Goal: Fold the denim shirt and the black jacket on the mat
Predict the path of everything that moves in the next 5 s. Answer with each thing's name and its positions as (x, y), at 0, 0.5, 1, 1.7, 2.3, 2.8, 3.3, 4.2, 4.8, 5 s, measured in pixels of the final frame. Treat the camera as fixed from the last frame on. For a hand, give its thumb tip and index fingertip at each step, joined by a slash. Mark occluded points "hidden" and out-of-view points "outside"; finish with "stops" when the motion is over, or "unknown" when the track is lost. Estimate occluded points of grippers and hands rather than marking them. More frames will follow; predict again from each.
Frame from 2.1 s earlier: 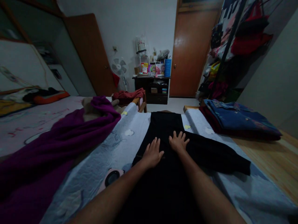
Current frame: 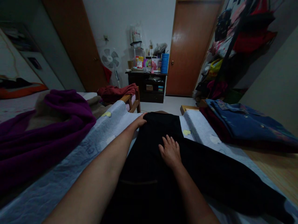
black jacket: (157, 164) hidden hidden (156, 165) (156, 167) (160, 182) (161, 196) (161, 217) outside (162, 216)

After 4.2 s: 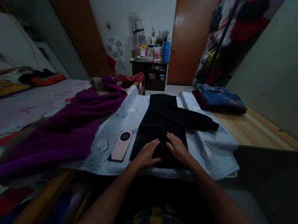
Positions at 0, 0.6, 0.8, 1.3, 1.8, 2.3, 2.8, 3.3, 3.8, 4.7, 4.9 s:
left hand: (160, 161)/(160, 142) (155, 146)/(160, 141) (159, 154)/(162, 147) (162, 159)/(163, 149) (162, 145)/(163, 143) (165, 143)/(166, 136) (166, 156)/(167, 143) (165, 156)/(168, 146) (158, 154)/(160, 147) (158, 158)/(161, 152) (156, 160)/(160, 154)
right hand: (167, 145)/(165, 138) (163, 151)/(161, 142) (163, 151)/(162, 142) (169, 159)/(165, 149) (167, 142)/(165, 135) (170, 148)/(168, 139) (178, 157)/(176, 146) (170, 150)/(166, 143) (168, 154)/(162, 149) (162, 149)/(158, 147) (161, 149)/(159, 149)

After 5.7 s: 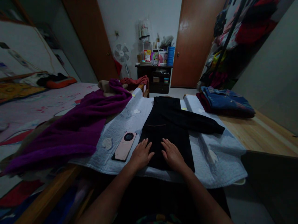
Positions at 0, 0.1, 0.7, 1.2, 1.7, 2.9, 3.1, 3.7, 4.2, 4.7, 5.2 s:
left hand: (153, 152)/(152, 144) (152, 148)/(152, 144) (158, 143)/(161, 135) (175, 167)/(170, 144) (156, 135)/(157, 134) (161, 159)/(167, 152) (162, 147)/(166, 147) (163, 147)/(165, 141) (161, 147)/(163, 144) (165, 124)/(161, 116) (166, 125)/(163, 119)
right hand: (163, 152)/(160, 143) (164, 152)/(160, 143) (172, 149)/(172, 142) (181, 141)/(179, 138) (184, 148)/(181, 141) (169, 149)/(166, 142) (169, 152)/(166, 144) (168, 139)/(164, 135) (164, 146)/(161, 138) (164, 149)/(162, 140) (170, 139)/(166, 141)

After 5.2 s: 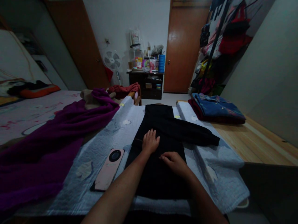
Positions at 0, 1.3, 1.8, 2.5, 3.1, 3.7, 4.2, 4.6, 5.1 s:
black jacket: (160, 144) (157, 139) (157, 137) (157, 137) (158, 139) (160, 140) (161, 140) (162, 138) (161, 137)
left hand: (158, 137)/(155, 131) (152, 123)/(152, 120) (154, 119)/(151, 115) (154, 115)/(152, 111) (159, 125)/(158, 120) (165, 121)/(162, 116) (165, 121)/(162, 116) (165, 121)/(162, 115) (162, 114)/(162, 115)
right hand: (162, 157)/(158, 159) (160, 129)/(160, 124) (159, 130)/(160, 125) (160, 130)/(160, 124) (162, 123)/(164, 120) (169, 125)/(175, 122) (192, 127)/(197, 125) (196, 125)/(196, 126) (172, 134)/(171, 134)

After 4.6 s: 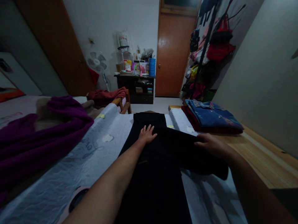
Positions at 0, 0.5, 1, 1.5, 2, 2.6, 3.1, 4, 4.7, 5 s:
black jacket: (153, 161) (151, 162) (147, 166) (148, 171) (146, 176) (147, 178) (150, 172) (151, 171) (148, 169) (147, 167)
left hand: (157, 134)/(153, 127) (153, 126)/(153, 127) (149, 136)/(145, 128) (143, 141)/(140, 133) (138, 186)/(137, 156) (130, 197)/(134, 178) (154, 173)/(150, 156) (153, 172)/(149, 155) (131, 145)/(127, 146) (126, 144)/(126, 140)
right hand: (195, 144)/(195, 144) (167, 167)/(165, 166) (135, 187)/(137, 186) (163, 167)/(168, 155) (160, 177)/(163, 158) (170, 168)/(168, 157) (166, 160)/(164, 150) (166, 155)/(164, 149) (142, 149)/(145, 139) (141, 150)/(144, 140)

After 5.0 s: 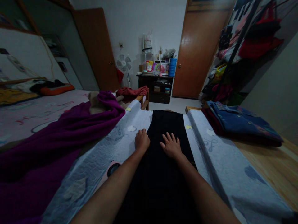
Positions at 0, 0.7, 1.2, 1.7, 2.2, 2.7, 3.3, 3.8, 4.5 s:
black jacket: (164, 158) (164, 155) (164, 152) stops
left hand: (148, 135)/(147, 132) (167, 131)/(165, 126) (164, 120)/(168, 120) (165, 112)/(166, 112) (170, 129)/(167, 122) (157, 118)/(155, 114) (158, 118)/(155, 118) (154, 119)/(152, 119) (159, 122)/(158, 118)
right hand: (160, 143)/(163, 135) (173, 136)/(174, 134) (174, 134)/(175, 139) (173, 136)/(175, 138) stops

